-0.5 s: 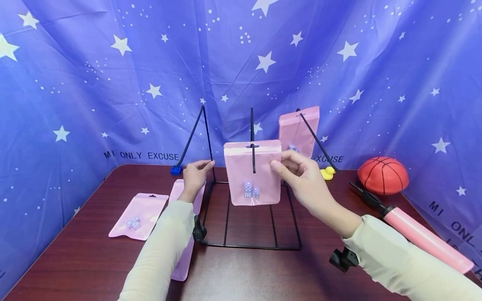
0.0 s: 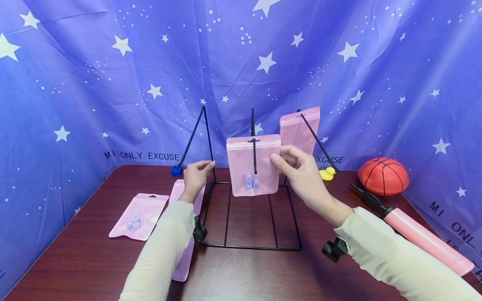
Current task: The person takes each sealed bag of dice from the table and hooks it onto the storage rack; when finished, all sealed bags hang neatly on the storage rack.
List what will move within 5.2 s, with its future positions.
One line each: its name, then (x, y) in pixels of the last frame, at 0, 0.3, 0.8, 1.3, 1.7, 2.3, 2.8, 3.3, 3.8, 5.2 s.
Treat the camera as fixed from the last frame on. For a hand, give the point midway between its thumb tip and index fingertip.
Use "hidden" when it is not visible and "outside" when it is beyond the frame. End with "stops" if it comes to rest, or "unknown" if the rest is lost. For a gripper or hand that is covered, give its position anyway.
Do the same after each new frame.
pink sealed bag of dice: (254, 166) (253, 161) (252, 154) (253, 149) (252, 143) (252, 139) stops
right hand: (275, 157) (274, 152) (273, 145) (273, 141) (271, 137) (270, 132) (271, 128) (271, 128) (270, 129) (282, 142)

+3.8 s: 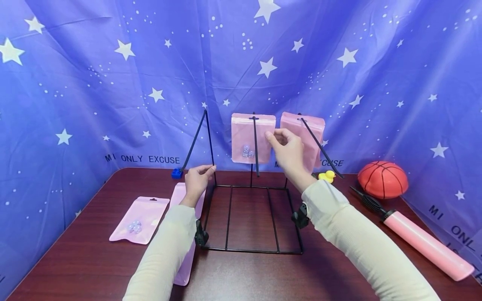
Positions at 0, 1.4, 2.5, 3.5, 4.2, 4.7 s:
right hand: (271, 132) (283, 145) (305, 180) (291, 178) stops

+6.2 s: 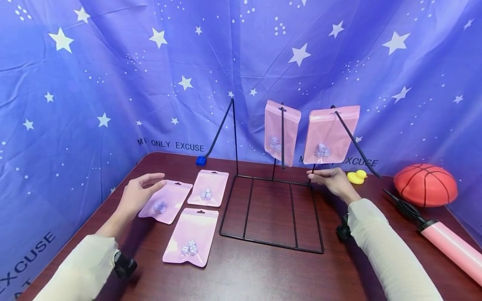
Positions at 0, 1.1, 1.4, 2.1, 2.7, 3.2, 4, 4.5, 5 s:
pink sealed bag of dice: (166, 201) (168, 201) (168, 202) (162, 200) (162, 192) (188, 183) (269, 207) (279, 192) (278, 179)
left hand: (166, 179) (165, 188) (167, 192) (158, 188) (157, 179) (181, 173) (254, 201) (263, 185) (263, 172)

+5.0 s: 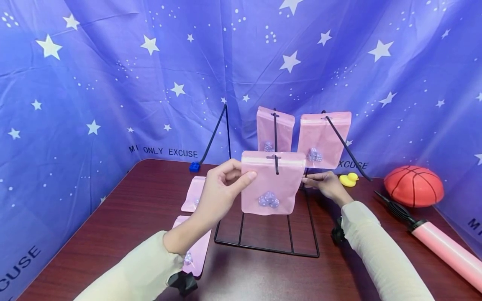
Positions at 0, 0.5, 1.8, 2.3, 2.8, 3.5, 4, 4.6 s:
pink sealed bag of dice: (272, 183) (272, 172) (270, 150) (271, 146) (272, 137) stops
left hand: (258, 176) (260, 163) (260, 141) (260, 135) (261, 132) (261, 127) (260, 129) (259, 131)

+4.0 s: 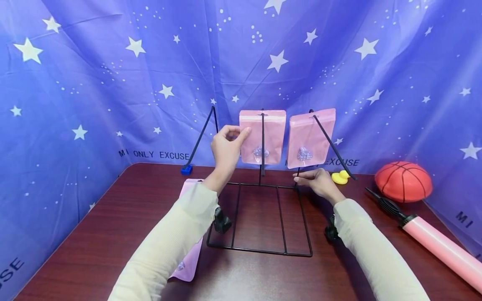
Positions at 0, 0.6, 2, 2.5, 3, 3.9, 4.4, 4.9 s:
pink sealed bag of dice: (188, 262) (188, 262) (188, 262) (188, 262) (173, 249) (173, 248) (172, 247) (170, 218)
left hand: (249, 129) (248, 132) (189, 181) (172, 205) (176, 225) (178, 229) (177, 225) (181, 201)

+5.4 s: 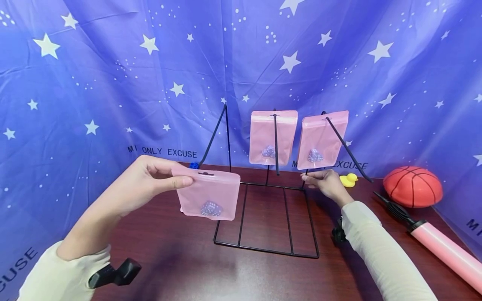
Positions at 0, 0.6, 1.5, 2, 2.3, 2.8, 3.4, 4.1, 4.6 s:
pink sealed bag of dice: (209, 194) (206, 188) (206, 173) (214, 169) (218, 168) (214, 156) (219, 140) (222, 133) (223, 130)
left hand: (198, 180) (196, 174) (199, 160) (202, 160) (205, 162) (202, 150) (208, 133) (212, 127) (213, 123)

